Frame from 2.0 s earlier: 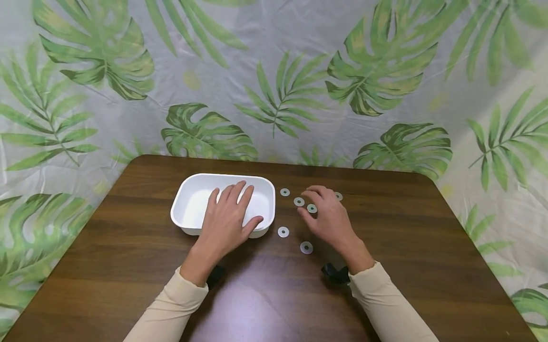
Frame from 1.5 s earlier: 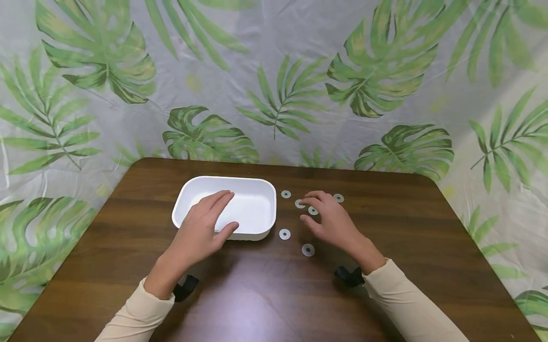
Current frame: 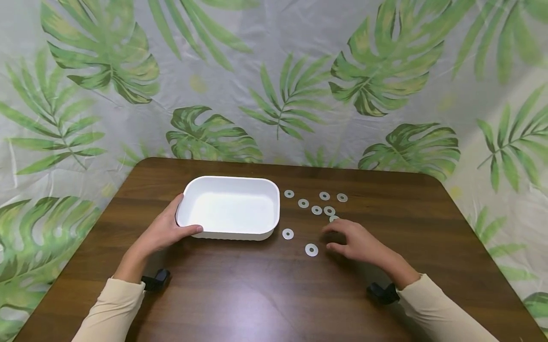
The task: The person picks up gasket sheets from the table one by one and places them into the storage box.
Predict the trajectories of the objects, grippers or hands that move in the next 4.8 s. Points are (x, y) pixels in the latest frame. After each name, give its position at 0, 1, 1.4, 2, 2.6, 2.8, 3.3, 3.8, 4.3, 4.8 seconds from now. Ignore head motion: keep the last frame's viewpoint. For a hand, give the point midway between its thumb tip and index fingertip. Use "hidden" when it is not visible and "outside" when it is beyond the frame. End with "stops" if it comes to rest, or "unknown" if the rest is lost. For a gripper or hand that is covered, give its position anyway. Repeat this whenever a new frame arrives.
round metal gasket: (312, 250) (311, 248) (311, 247) (312, 247) (309, 235) (307, 224) (295, 201) (274, 184) (247, 186) (233, 189)
right hand: (328, 238) (313, 247) (312, 247) (314, 247) (310, 236) (309, 225) (297, 202) (276, 185) (249, 187) (236, 190)

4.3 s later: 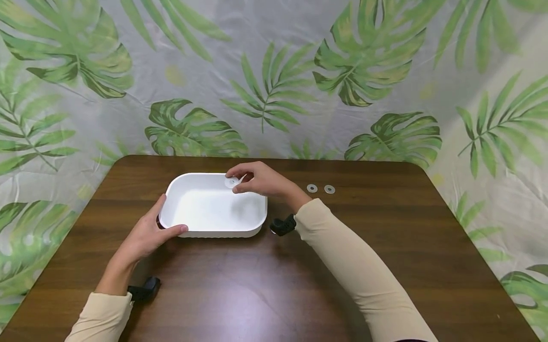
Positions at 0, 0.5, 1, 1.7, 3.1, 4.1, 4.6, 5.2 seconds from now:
round metal gasket: (232, 182) (218, 186) (218, 189) (220, 209) stops
right hand: (235, 184) (220, 187) (221, 190) (226, 185) (317, 177) (332, 187) stops

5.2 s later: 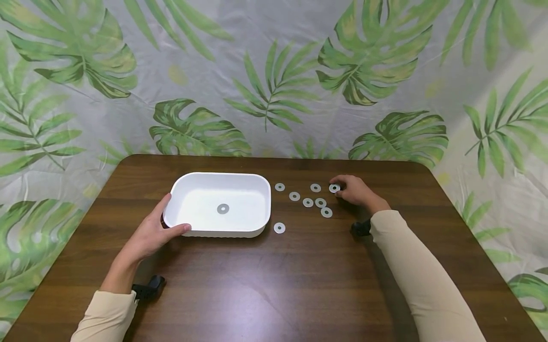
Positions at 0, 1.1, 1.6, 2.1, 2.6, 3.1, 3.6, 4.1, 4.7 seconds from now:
round metal gasket: (334, 188) (331, 187) (315, 175) (288, 173) (273, 174) (250, 187) (241, 190) (238, 195) (239, 194)
right hand: (336, 188) (332, 186) (316, 176) (290, 174) (274, 176) (253, 189) (242, 193) stops

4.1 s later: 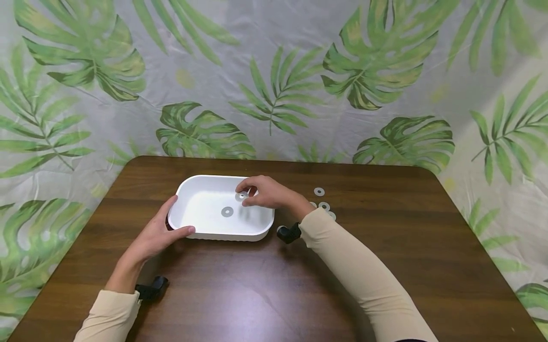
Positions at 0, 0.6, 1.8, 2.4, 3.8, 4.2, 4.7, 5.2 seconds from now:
round metal gasket: (241, 197) (243, 197) (246, 211) stops
round metal gasket: (282, 231) (282, 231) (282, 231) (282, 230) (286, 228) (286, 229) (292, 209) (294, 190)
right hand: (244, 198) (246, 198) (291, 223) (285, 229) (288, 228) (288, 228) (295, 211) (297, 192)

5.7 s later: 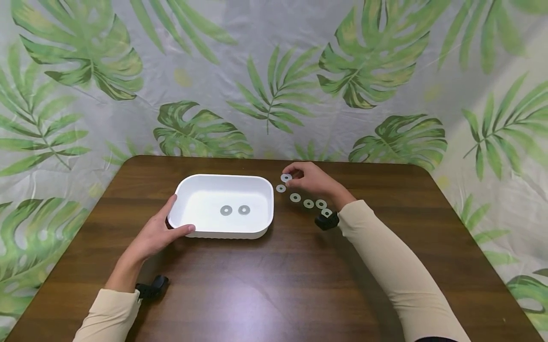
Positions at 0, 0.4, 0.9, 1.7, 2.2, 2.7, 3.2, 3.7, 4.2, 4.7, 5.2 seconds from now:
round metal gasket: (286, 178) (273, 177) (259, 176) (258, 180) (256, 180) (243, 207) stops
right hand: (288, 179) (275, 177) (261, 177) (260, 181) (258, 180) (268, 179) (287, 179) (284, 182) (282, 185) (284, 186) (285, 190)

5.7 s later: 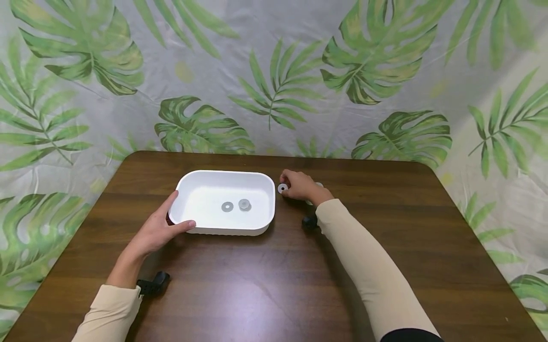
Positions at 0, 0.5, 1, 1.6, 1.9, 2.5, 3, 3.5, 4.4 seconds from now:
round metal gasket: (283, 188) (284, 190) (288, 189) (292, 187) (294, 185) (285, 182) (273, 181) (262, 181) (259, 187)
right hand: (286, 187) (286, 189) (290, 189) (295, 188) (296, 187) (287, 185) (276, 183) (266, 183) (262, 184)

